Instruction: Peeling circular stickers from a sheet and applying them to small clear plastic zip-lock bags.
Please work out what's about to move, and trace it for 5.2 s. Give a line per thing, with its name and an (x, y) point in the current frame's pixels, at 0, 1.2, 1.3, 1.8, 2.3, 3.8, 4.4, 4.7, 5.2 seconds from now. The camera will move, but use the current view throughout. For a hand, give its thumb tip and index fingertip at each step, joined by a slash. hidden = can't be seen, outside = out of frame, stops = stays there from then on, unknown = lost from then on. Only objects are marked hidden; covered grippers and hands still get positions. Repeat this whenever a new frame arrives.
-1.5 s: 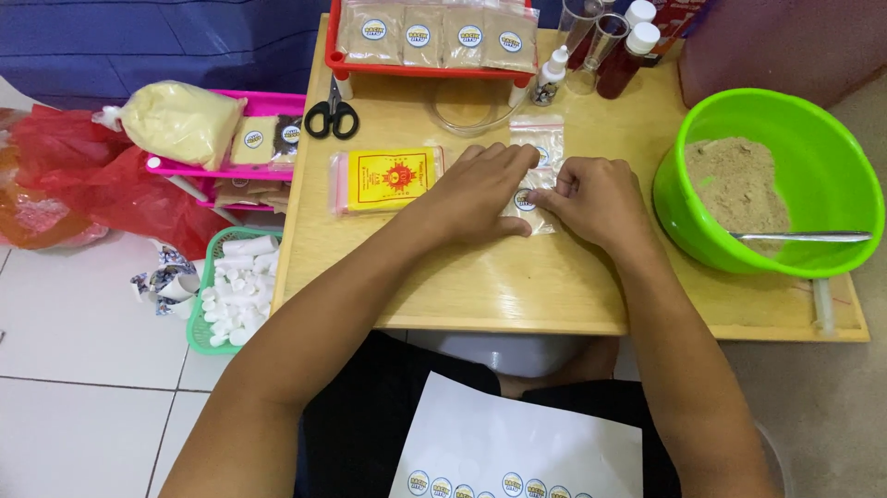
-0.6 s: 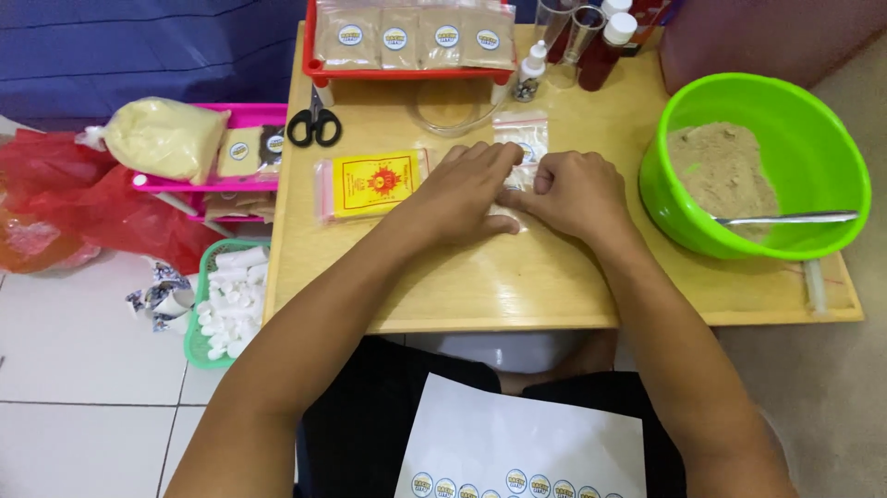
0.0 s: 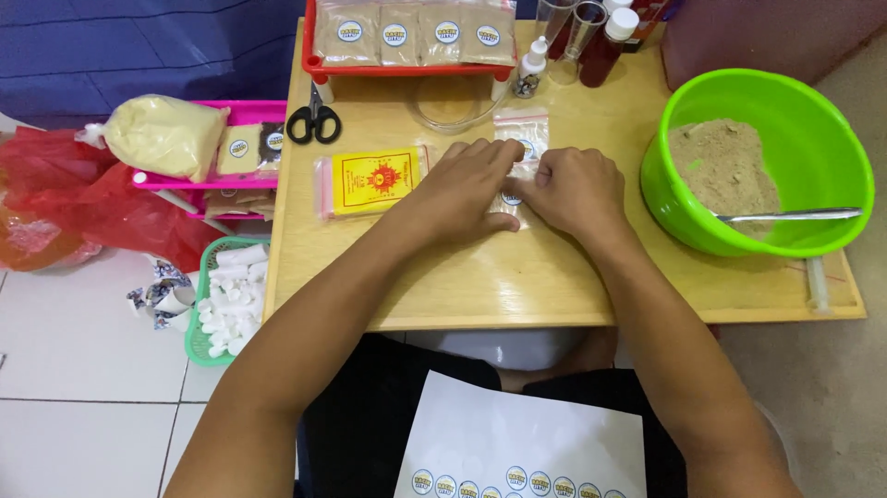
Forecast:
clear zip-lock bag with round sticker: (510, 196) (509, 192) (507, 192) (508, 152) (527, 131) (514, 134) (518, 147) (510, 133) (516, 149)
left hand: (516, 230)/(520, 166) (516, 183)/(507, 142) (518, 162)/(499, 115) (502, 119)/(498, 122) (512, 136)/(512, 135) (508, 124)/(506, 132) (521, 141)/(520, 146) (505, 119)/(504, 128) (516, 139)/(516, 144)
right hand: (511, 185)/(543, 192) (533, 168)/(535, 161) (530, 163)/(532, 161) (514, 155)/(515, 157) (522, 142)/(529, 148) (547, 116)/(527, 138) (526, 139)/(525, 140) (531, 136)/(531, 139) (525, 140)/(523, 146)

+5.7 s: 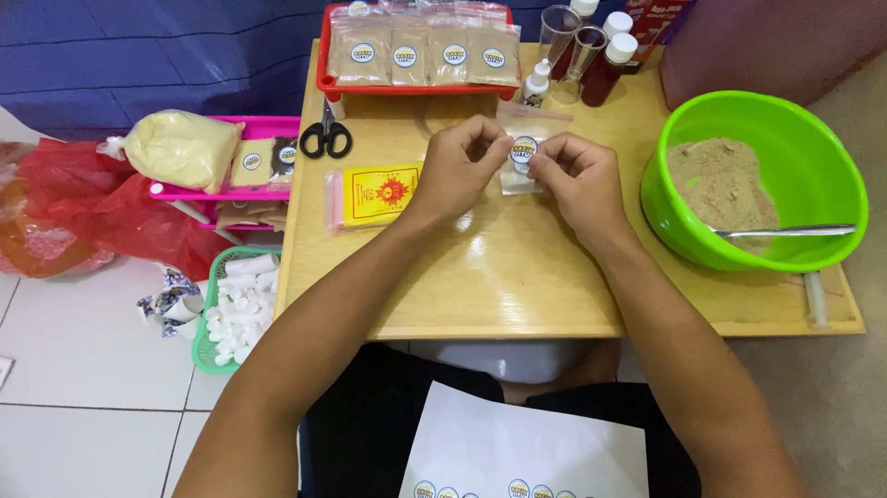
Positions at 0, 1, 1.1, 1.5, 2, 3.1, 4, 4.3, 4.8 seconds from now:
clear zip-lock bag with round sticker: (524, 149) (524, 147) (523, 150) (526, 157) (527, 166) (540, 133) (525, 159) stops
yellow pack of zip-lock bags: (378, 194) (378, 194) (378, 194) (378, 194) (378, 194) (378, 194) (392, 194) (405, 189) (449, 202)
left hand: (508, 141)/(508, 146) (514, 140)/(514, 149) (513, 143)/(513, 149) (520, 147)/(517, 157) (517, 152)/(515, 158) (503, 138)/(501, 142) (439, 249)/(411, 160) (456, 224)/(430, 164) (496, 231)/(489, 188)
right hand: (529, 157)/(532, 162) (539, 146)/(529, 169) (539, 148)/(529, 173) (531, 150)/(525, 163) (534, 149)/(526, 163) (570, 124)/(557, 143) (546, 150)/(562, 160) (535, 146)/(542, 146) (493, 202)/(504, 212)

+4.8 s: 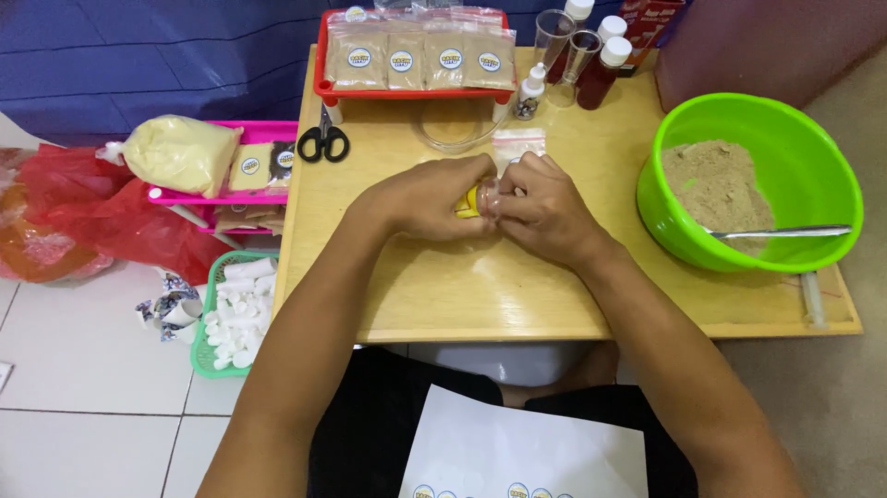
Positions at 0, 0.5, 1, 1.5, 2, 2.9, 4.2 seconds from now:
yellow pack of zip-lock bags: (443, 205) (441, 220) (417, 221) (370, 226) stops
plain clear zip-lock bag: hidden hidden (473, 206) (522, 117) (501, 139) (514, 216) (515, 235)
left hand: (491, 233)/(484, 191) (503, 256)/(492, 204) (472, 244)/(472, 201) (490, 217)/(458, 171) (489, 132)/(488, 92) (498, 197)/(512, 166) (496, 166)/(475, 165)
right hand: (489, 205)/(499, 215) (476, 213)/(496, 218) (488, 202)/(499, 201) (576, 127)/(583, 125) (517, 169)/(512, 171) (530, 199)/(524, 180) (476, 443)/(516, 411)

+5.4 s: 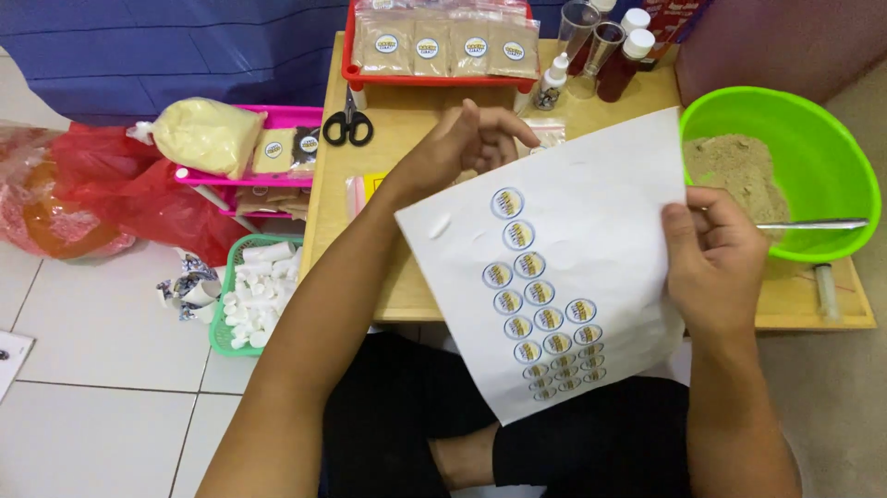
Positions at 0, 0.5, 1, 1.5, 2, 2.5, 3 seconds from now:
white sheet of round stickers: (549, 263) (583, 247) (551, 279) (546, 221) (555, 143) (553, 155) (541, 155)
left hand: (471, 104)/(534, 149) (444, 85)/(538, 117) (522, 202)/(530, 195) (442, 60)/(505, 105) (481, 129)/(502, 113) (475, 147)/(490, 114) (488, 143)/(496, 114)
right hand: (671, 205)/(669, 201) (714, 215)/(720, 214) (614, 190)/(616, 184) (639, 160)/(647, 129) (670, 140)/(681, 133) (552, 168)/(564, 143) (544, 180)/(554, 141)

